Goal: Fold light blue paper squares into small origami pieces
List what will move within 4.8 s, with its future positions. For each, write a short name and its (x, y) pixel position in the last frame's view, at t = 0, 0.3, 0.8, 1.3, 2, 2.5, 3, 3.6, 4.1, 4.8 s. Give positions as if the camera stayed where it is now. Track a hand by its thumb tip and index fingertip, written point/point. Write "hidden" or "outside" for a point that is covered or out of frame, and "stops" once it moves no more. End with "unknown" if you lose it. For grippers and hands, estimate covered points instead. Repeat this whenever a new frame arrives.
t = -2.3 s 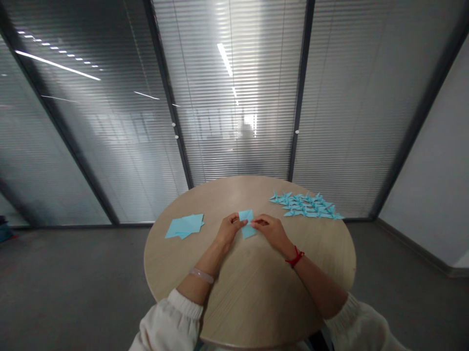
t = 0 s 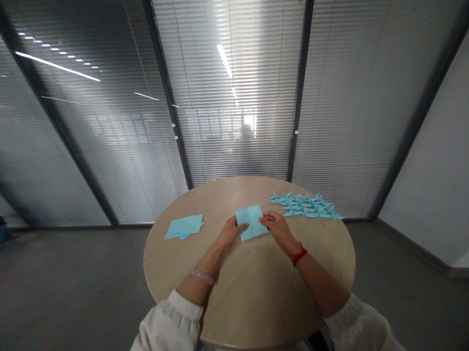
light blue origami paper: (251, 222) (253, 224) (261, 228) (254, 224) (252, 225) (252, 227) (250, 224) (248, 223) (254, 230) (252, 229)
left hand: (251, 225)/(252, 221) (251, 224)/(252, 220) (256, 239)/(260, 221) (253, 226)/(253, 216) (249, 220)/(250, 219) (250, 221)/(251, 221) (246, 217)/(245, 219) (240, 215)/(240, 217) (250, 221)/(248, 223) (246, 217)/(245, 223)
right hand: (258, 219)/(260, 218) (261, 219)/(261, 218) (269, 219)/(263, 216) (267, 214)/(261, 215) (254, 223)/(253, 220) (255, 222)/(254, 222) (257, 220)/(255, 221) (263, 213)/(261, 214) (255, 222)/(254, 225) (257, 222)/(256, 226)

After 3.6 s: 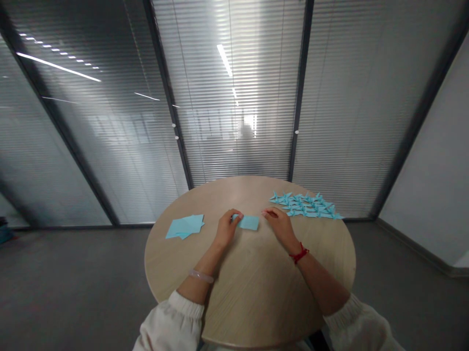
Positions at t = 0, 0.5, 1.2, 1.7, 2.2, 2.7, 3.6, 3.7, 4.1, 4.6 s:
light blue origami paper: (248, 222) (254, 230) (253, 229) (249, 226) (249, 217) (246, 215) (253, 221) (253, 221) (254, 224) (254, 233)
left hand: (241, 215)/(241, 217) (250, 221)/(249, 223) (247, 217)/(246, 223) (241, 214)/(240, 220) (239, 210)/(240, 210) (251, 222)/(245, 203) (255, 224)/(255, 219) (255, 224)/(255, 219) (256, 231)/(257, 221) (254, 227)/(257, 229)
right hand: (263, 213)/(262, 214) (256, 222)/(254, 224) (257, 222)/(256, 225) (259, 221)/(257, 224) (262, 218)/(261, 221) (260, 222)/(260, 227) (259, 217)/(260, 220) (260, 216)/(260, 219) (261, 216)/(259, 216) (256, 223)/(253, 217)

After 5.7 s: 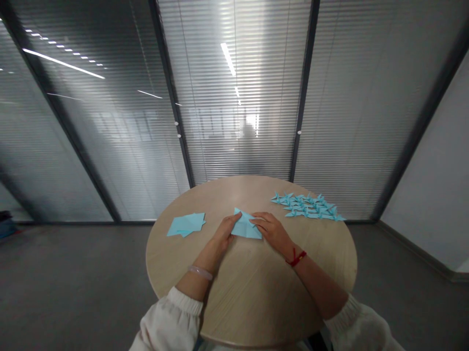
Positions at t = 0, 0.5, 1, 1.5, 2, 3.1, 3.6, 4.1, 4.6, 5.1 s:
light blue origami paper: (246, 226) (243, 227) (244, 228) (248, 231) (249, 233) (248, 235) stops
left hand: (243, 213)/(247, 219) (242, 214)/(243, 221) (244, 216)/(243, 222) (249, 219)/(249, 225) (249, 217)/(247, 224) (248, 215)/(248, 222) (244, 213)/(245, 220) (253, 221)/(246, 227) (254, 224)/(242, 230) (253, 221)/(240, 228)
right hand: (257, 225)/(248, 222) (254, 229)/(245, 226) (253, 230)/(244, 228) (256, 219)/(253, 219) (252, 227)/(255, 235) (252, 230)/(256, 237) (250, 232)/(256, 239) (252, 231)/(257, 239) (252, 230)/(254, 237) (252, 228)/(253, 235)

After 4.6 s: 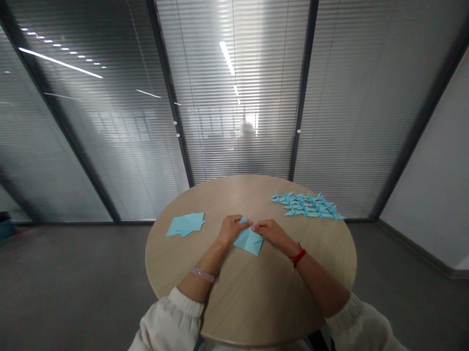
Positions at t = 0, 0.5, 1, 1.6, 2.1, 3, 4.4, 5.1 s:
light blue origami paper: (248, 238) (247, 236) (246, 233) (255, 232) (256, 235) (247, 217) (258, 213) (260, 210)
left hand: (254, 223)/(242, 229) (253, 220)/(240, 227) (249, 216)/(237, 224) (251, 221)/(248, 220) (256, 226)/(252, 231) (246, 217)/(247, 219) (251, 219)/(250, 209) (249, 217)/(248, 217)
right hand: (252, 229)/(254, 237) (252, 227)/(253, 234) (254, 227)/(258, 235) (258, 219)/(258, 221) (258, 220)/(257, 226) (251, 229)/(248, 227) (260, 217)/(263, 209) (262, 214)/(263, 208)

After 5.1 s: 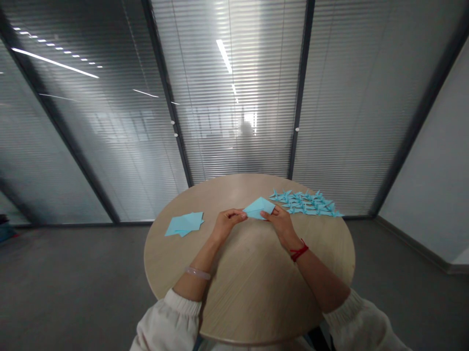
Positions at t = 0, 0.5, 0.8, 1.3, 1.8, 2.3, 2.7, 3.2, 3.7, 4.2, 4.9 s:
light blue origami paper: (259, 209) (256, 210) (255, 215) (254, 217) (253, 217) (254, 217) (253, 220) (252, 223) (255, 234) stops
left hand: (248, 216)/(247, 215) (251, 216)/(244, 209) (251, 217)/(247, 213) (250, 217)/(240, 201) (250, 216)/(243, 203) (244, 210)/(244, 213) (241, 209)/(244, 209) (240, 209)/(243, 211) (248, 214)/(250, 215) unknown
right hand: (261, 213)/(262, 206) (257, 216)/(259, 208) (257, 215)/(261, 204) (255, 218)/(257, 209) (255, 219)/(257, 208) (255, 220)/(257, 209) (253, 224)/(254, 220) (251, 227)/(252, 223) (248, 233)/(251, 236) stops

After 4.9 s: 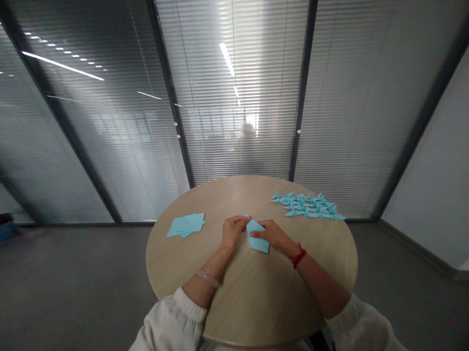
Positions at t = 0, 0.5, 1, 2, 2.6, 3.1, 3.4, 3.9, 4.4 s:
light blue origami paper: (256, 235) (255, 230) (255, 233) (256, 226) (257, 221) (259, 223) (264, 231) (264, 232) (260, 236)
left hand: (252, 217)/(250, 226) (254, 220)/(250, 228) (254, 221)/(249, 231) (254, 220)/(248, 234) (252, 218)/(250, 228) (253, 221)/(251, 231) (257, 227)/(254, 236) stops
right hand: (249, 234)/(250, 235) (251, 232)/(253, 234) (252, 233)/(251, 235) (254, 225)/(254, 228) (256, 221)/(256, 226) (257, 220)/(257, 222) (258, 220)/(263, 225) (261, 217)/(265, 224) (261, 215)/(258, 220)

